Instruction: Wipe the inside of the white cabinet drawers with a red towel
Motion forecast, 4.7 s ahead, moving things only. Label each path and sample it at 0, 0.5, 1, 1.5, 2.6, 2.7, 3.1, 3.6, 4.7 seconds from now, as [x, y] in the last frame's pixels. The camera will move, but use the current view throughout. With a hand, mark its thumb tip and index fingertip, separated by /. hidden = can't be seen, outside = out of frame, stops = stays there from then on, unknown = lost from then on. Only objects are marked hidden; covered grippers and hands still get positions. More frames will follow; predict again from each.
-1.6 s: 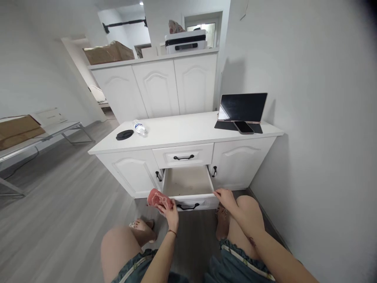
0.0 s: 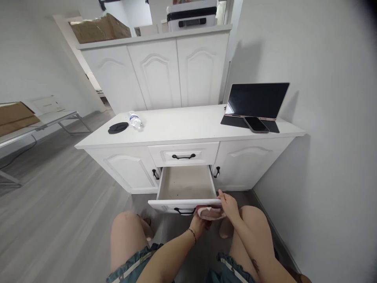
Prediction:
red towel: [210, 214] [195, 213] [181, 213] [166, 213] [189, 211] [181, 211] [155, 212] [161, 232] [169, 212]
white drawer with black handle: [186, 202] [185, 202] [186, 203] [185, 204] [185, 203] [185, 203] [185, 204] [185, 203] [184, 177]
right hand: [217, 191]/[217, 200] [215, 193]/[217, 195] [216, 194]/[218, 203] [216, 194]/[219, 203] [219, 192]/[218, 200] [218, 192]/[217, 200] [211, 198]/[214, 201] [197, 205]/[191, 202] [190, 187]/[186, 180]

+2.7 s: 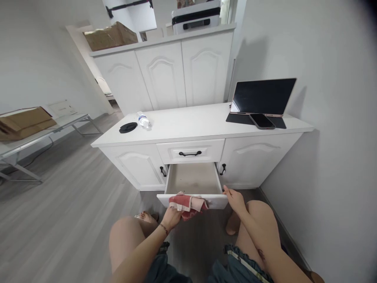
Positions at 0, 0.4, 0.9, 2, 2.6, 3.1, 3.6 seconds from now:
red towel: [188, 205] [164, 206] [170, 223] [177, 206] [177, 205] [186, 210] [182, 212]
white drawer with black handle: [192, 197] [192, 197] [192, 197] [190, 173] stops
left hand: [182, 212]/[188, 204] [158, 230]/[165, 208] [166, 219]/[168, 217] [176, 201]/[180, 201] [174, 199]/[179, 199] [182, 202]/[183, 199] [177, 202]/[181, 203]
right hand: [224, 187]/[223, 195] [217, 192]/[220, 196] [204, 199]/[198, 196] [196, 183]/[192, 177] [196, 177]/[193, 171] [207, 201]/[203, 199] [205, 201]/[200, 194]

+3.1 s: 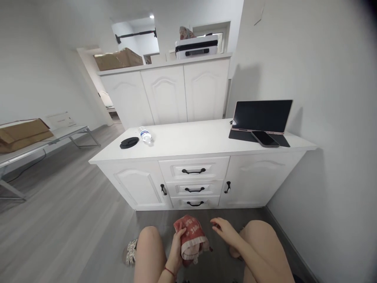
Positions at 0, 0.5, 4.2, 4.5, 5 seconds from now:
red towel: [191, 238] [188, 243] [178, 173] [188, 171] [211, 176]
white drawer with black handle: [194, 169] [194, 169] [198, 207] stops
left hand: [187, 228]/[187, 224] [182, 229]/[186, 230] [190, 176]/[184, 170] [200, 173]/[192, 166] [218, 186]/[218, 174]
right hand: [215, 227]/[210, 224] [212, 226]/[206, 217] [196, 220]/[195, 221] stops

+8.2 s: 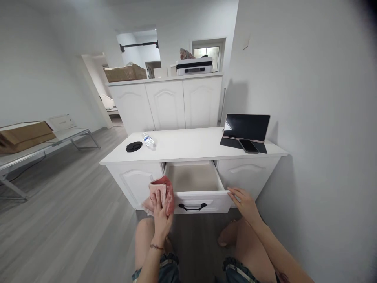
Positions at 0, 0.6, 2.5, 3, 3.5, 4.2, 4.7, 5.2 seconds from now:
red towel: [160, 197] [179, 199] hidden [172, 208] [200, 207] [167, 199] [159, 207] [173, 209]
white drawer with black handle: [192, 198] [191, 198] [192, 199] [192, 199] [191, 198] [192, 199] [192, 198] [192, 190]
left hand: [169, 209]/[168, 194] [189, 208]/[189, 194] unknown
right hand: [230, 194]/[227, 190] [229, 193]/[225, 189] [228, 191]/[227, 190] [228, 192]/[227, 190] [228, 191]/[227, 189] [227, 192]/[226, 190] [200, 214]/[194, 205] [192, 199]/[190, 199]

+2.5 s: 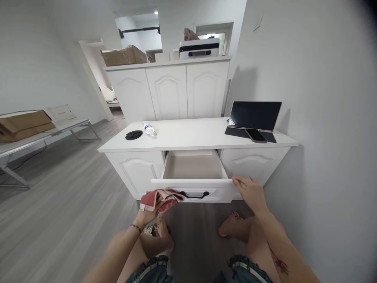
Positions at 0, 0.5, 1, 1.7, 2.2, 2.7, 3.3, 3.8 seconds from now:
red towel: hidden [173, 196] [203, 195] [167, 187] [159, 194] [174, 197] [180, 225] hidden
white drawer with black handle: [194, 187] [194, 187] [193, 186] [194, 187] [195, 186] [194, 178] [192, 167] [192, 161]
right hand: [234, 179]/[232, 178] [233, 180]/[232, 179] [234, 179]/[232, 178] [232, 179]/[231, 178] [202, 202]/[197, 193] [194, 187]/[192, 188] [193, 171]/[191, 172] [192, 163]/[191, 163]

